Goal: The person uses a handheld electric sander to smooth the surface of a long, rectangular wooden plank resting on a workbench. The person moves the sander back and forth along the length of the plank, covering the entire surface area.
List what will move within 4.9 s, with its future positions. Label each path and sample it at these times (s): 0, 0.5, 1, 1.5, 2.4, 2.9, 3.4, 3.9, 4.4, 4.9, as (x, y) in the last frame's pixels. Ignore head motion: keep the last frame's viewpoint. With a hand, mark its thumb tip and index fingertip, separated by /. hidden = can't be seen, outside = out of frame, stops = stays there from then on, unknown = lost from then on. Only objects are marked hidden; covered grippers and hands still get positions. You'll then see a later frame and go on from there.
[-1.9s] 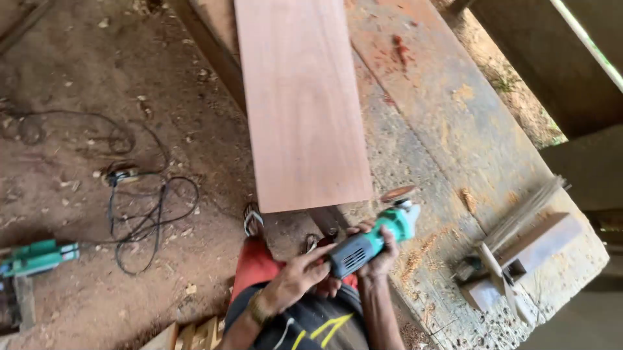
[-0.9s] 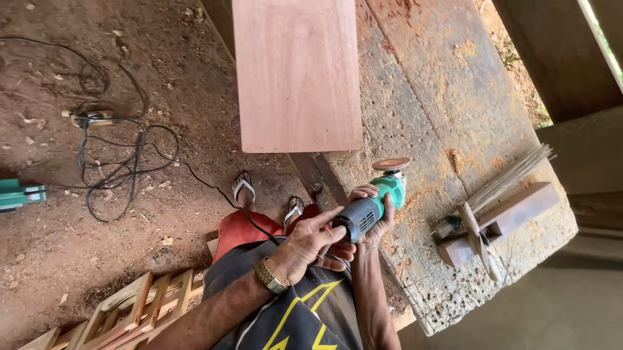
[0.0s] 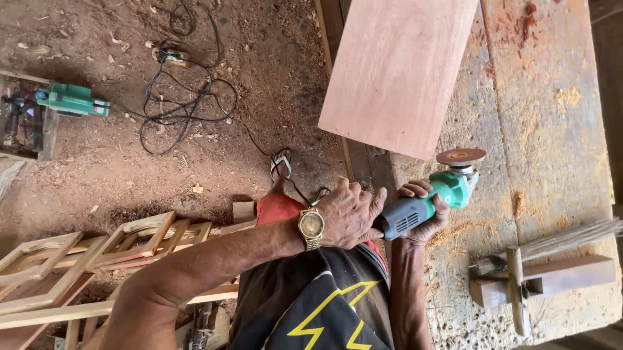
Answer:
green electric disc sander: (435, 197) (432, 198) (427, 198) (400, 206) (294, 181) (327, 195) (373, 208) (405, 214) (311, 188) (323, 189)
left hand: (378, 239)/(380, 188) (380, 235)/(380, 191) (373, 221)/(385, 201) (349, 237)/(366, 226) (332, 242)/(324, 226) (351, 253)/(341, 237) (379, 266)/(375, 246) (400, 270)/(388, 240) (351, 256)/(342, 233) (353, 251)/(346, 229)
right hand: (441, 200)/(431, 187) (457, 197)/(432, 187) (435, 196)/(422, 188) (405, 200)/(397, 194) (284, 198)/(306, 184) (317, 216)/(340, 201) (362, 225)/(384, 214) (386, 228)/(412, 215) (305, 205)/(325, 191) (315, 207)/(336, 195)

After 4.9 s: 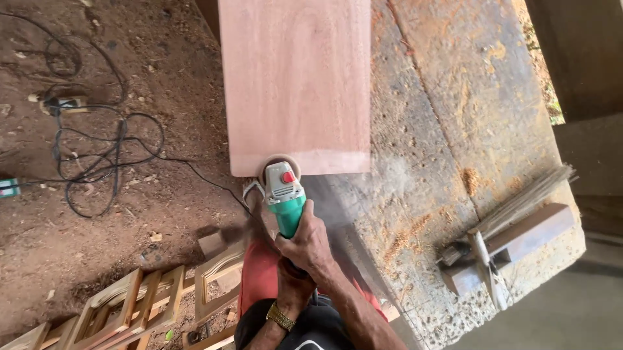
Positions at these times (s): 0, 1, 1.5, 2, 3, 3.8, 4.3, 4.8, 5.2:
green electric disc sander: (286, 207) (253, 196) (276, 189) (330, 194) (282, 182) (279, 168) (344, 178) (288, 167) (228, 155)
left hand: (336, 259)/(323, 237) (290, 244)/(283, 224) (313, 246)/(299, 223) (341, 246)/(338, 227) (305, 233)/(300, 214) (310, 227)/(298, 210) (355, 235)/(341, 211) (299, 217)/(296, 195) (251, 208)/(252, 192)
right hand: (280, 235)/(300, 214) (248, 226)/(267, 201) (267, 215)/(290, 199) (317, 222)/(340, 204) (269, 209)/(291, 193) (268, 196)/(291, 178) (327, 202)/(354, 179) (272, 192)/(296, 178) (212, 182)/(234, 167)

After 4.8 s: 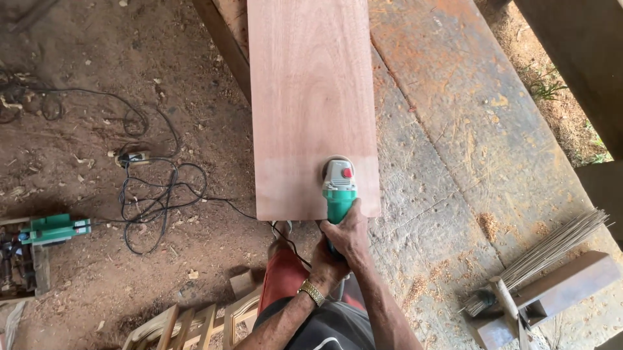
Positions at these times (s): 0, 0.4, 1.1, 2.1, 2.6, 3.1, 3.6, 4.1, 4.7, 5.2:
green electric disc sander: (339, 198) (286, 191) (302, 192) (344, 184) (272, 174) (265, 169) (270, 167) (261, 172) (275, 174) (311, 186)
left hand: (352, 246)/(346, 226) (306, 239)/(305, 225) (324, 245)/(315, 227) (353, 241)/(335, 220) (317, 227)/(309, 206) (272, 121)/(250, 102) (295, 140)/(274, 132) (287, 232)/(271, 213) (301, 234)/(284, 217) (326, 238)/(317, 222)
right hand: (327, 220)/(348, 208) (274, 213)/(293, 199) (289, 213)/(309, 200) (326, 202)/(352, 191) (262, 197)/(283, 183) (264, 197)/(286, 168) (252, 196)/(271, 173) (251, 200)/(273, 179) (264, 200)/(287, 183) (300, 213)/(319, 198)

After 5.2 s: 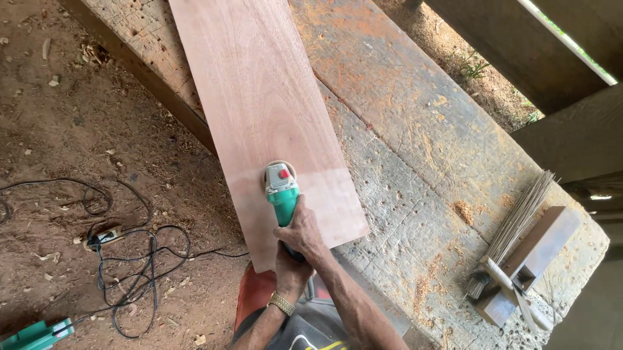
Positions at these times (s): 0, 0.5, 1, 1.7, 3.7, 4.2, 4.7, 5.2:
green electric disc sander: (283, 199) (337, 195) (309, 199) (245, 206) (234, 191) (316, 173) (327, 179) (242, 183)
left hand: (312, 245)/(300, 233) (354, 248)/(332, 233) (335, 253)/(312, 235) (289, 255)/(265, 237) (268, 237)/(260, 224) (341, 224)/(317, 209) (344, 233)/(322, 220) (278, 234)/(259, 216)
right hand: (280, 228)/(294, 208) (324, 220)/(345, 196) (299, 225)/(317, 207) (242, 234)/(257, 210) (232, 217)/(248, 195) (306, 199)/(325, 182) (314, 201)/(335, 186) (233, 209)/(252, 190)

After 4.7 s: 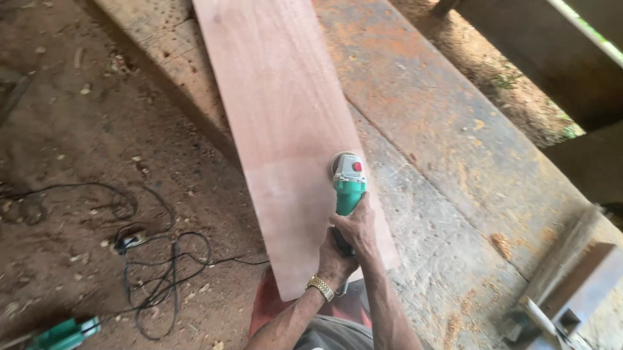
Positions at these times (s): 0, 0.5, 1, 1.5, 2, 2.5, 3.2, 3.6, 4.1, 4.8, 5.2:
green electric disc sander: (349, 191) (261, 194) (287, 181) (358, 164) (338, 171) (267, 175) (306, 164) (356, 164) (361, 165) (273, 158) (207, 162)
left hand: (367, 247)/(343, 233) (297, 247)/(277, 227) (316, 236)/(289, 220) (377, 220)/(357, 204) (357, 225)/(337, 210) (299, 226)/(282, 206) (335, 217)/(319, 198) (380, 218)/(356, 198) (377, 220)/(356, 204) (295, 213)/(288, 197) (250, 233)/(231, 206)
right hand: (335, 214)/(357, 197) (252, 223)/(270, 202) (277, 210)/(295, 188) (343, 189)/(363, 173) (328, 193)/(348, 178) (262, 198)/(277, 180) (299, 189)/(317, 172) (344, 189)/(364, 172) (346, 186)/(367, 174) (263, 181)/(282, 165) (206, 191)/(224, 166)

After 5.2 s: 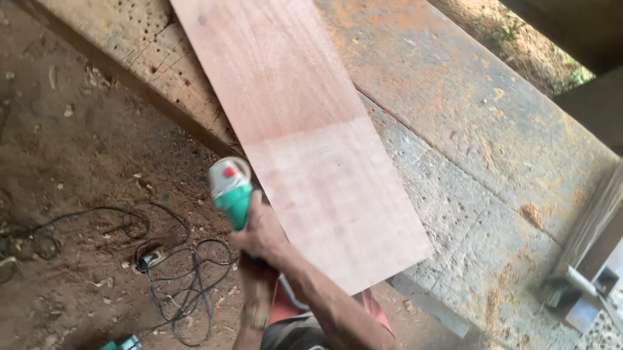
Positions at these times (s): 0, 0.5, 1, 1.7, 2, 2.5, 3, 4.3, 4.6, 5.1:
green electric disc sander: (234, 199) (317, 186) (301, 175) (288, 178) (304, 181) (371, 171) (369, 166) (345, 159) (378, 148) (351, 156)
left hand: (289, 272)/(266, 245) (258, 308)/(243, 273) (273, 258)/(260, 243) (329, 226)/(315, 215) (340, 236)/(328, 223) (396, 223)/(382, 210) (389, 218)/(378, 203) (369, 208)/(359, 197) (393, 190)/(391, 182) (376, 204)/(362, 190)
right hand: (237, 231)/(251, 200) (289, 199)/(316, 178) (287, 202)/(305, 177) (288, 205)/(302, 182) (305, 206)/(320, 184) (363, 196)/(383, 176) (358, 189)/(378, 171) (339, 186)/(357, 164) (365, 172)/(388, 155) (341, 178)/(361, 159)

